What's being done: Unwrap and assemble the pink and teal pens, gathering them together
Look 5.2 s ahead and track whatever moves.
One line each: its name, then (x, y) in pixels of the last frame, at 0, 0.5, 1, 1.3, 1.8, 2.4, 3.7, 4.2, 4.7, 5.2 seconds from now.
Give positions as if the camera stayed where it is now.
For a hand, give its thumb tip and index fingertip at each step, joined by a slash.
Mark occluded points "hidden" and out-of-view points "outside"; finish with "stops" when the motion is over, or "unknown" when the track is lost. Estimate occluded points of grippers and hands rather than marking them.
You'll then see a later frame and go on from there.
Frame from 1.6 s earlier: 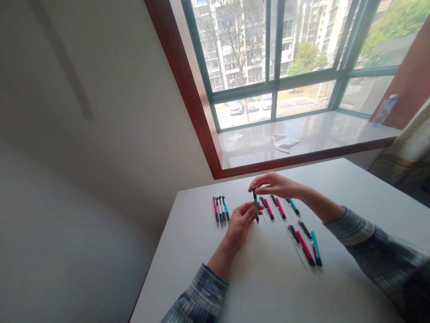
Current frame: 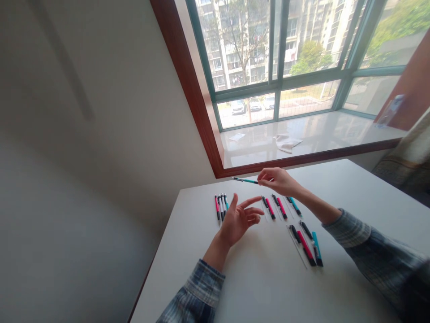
teal pen with black grip: (247, 181) (236, 197) (225, 207) (222, 213) (232, 204) stops
black pen grip section: (265, 202) (265, 202) (265, 202) (265, 202) (265, 202) (265, 202) (257, 211) (258, 208) (255, 209) (249, 207)
left hand: (238, 194)/(261, 200) (274, 251)/(287, 244) (266, 286)/(287, 284) (264, 291)/(293, 282) (270, 246)/(274, 245) (263, 220)/(267, 223) (259, 207)/(255, 199) (259, 205)/(257, 196) (262, 209)/(259, 206) (256, 206)/(252, 202)
right hand: (257, 183)/(258, 184) (246, 198)/(244, 200) (234, 214)/(232, 214) (229, 218)/(228, 218) (265, 193)/(263, 191) (269, 207)/(257, 190) (266, 193)/(260, 192) (262, 195)/(261, 196) (264, 192)/(263, 195) (261, 199)/(258, 200)

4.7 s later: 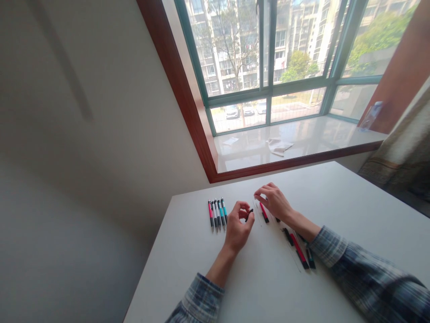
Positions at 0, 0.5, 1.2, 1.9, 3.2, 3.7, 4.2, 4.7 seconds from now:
black pen grip section: (249, 213) (243, 211) (243, 211) (243, 211) (245, 203) (244, 206) stops
left hand: (254, 213)/(251, 210) (248, 210)/(245, 206) (250, 211)/(246, 206) (249, 210)/(246, 205) (238, 202)/(241, 213) (238, 201)/(241, 216) (241, 202)/(243, 219) (243, 205)/(243, 219)
right hand: (256, 196)/(255, 198) (253, 202)/(250, 204) (251, 205)/(250, 207) (252, 207)/(253, 212) (254, 202)/(253, 202) (252, 204)/(251, 203) (252, 205)/(250, 205) (252, 205)/(251, 208)

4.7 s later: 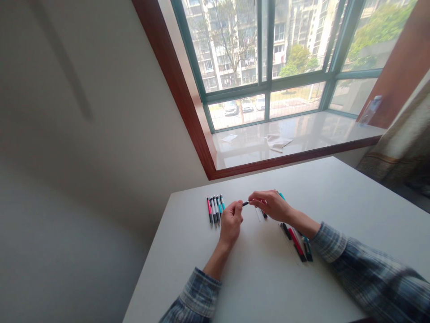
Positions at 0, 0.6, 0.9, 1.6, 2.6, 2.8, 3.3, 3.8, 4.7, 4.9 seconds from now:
pink pen barrel: (264, 214) (264, 214) (264, 214) (261, 209) (245, 207) stops
small silver pen tip: (250, 202) (249, 199) (247, 206) (245, 212) hidden hidden hidden hidden hidden hidden
left hand: (241, 202)/(241, 215) (246, 202)/(247, 204) (247, 203)/(245, 203) (246, 204)/(242, 203) (247, 202)/(247, 198) (248, 203)/(248, 200) (251, 205)/(249, 202) (252, 206)/(251, 201) stops
right hand: (250, 201)/(250, 204) (251, 201)/(251, 201) (248, 207)/(250, 209) (267, 221)/(253, 189) (251, 221)/(244, 186) (254, 216)/(245, 191) (258, 208)/(256, 207) (257, 205)/(256, 208) (253, 200)/(251, 200) (252, 201)/(250, 198)

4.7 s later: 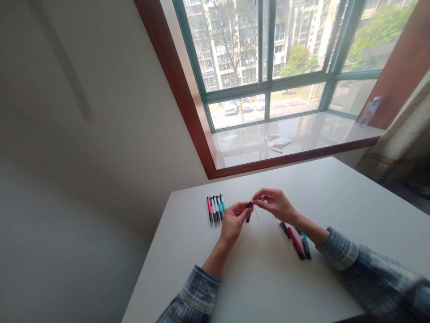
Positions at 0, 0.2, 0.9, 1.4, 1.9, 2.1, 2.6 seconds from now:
black pen grip section: (249, 205) (249, 205) (249, 204) (240, 200) (232, 196) stops
pink pen barrel: (250, 212) (249, 211) (250, 216) (244, 205) (238, 203) stops
left hand: (255, 207)/(255, 205) (254, 207)/(254, 203) (255, 207)/(256, 204) (247, 202)/(246, 198) (239, 197)/(236, 194) stops
right hand: (254, 201)/(252, 201) (254, 202)/(251, 199) (252, 204)/(251, 203) (257, 210)/(259, 210) (261, 207)/(261, 213) stops

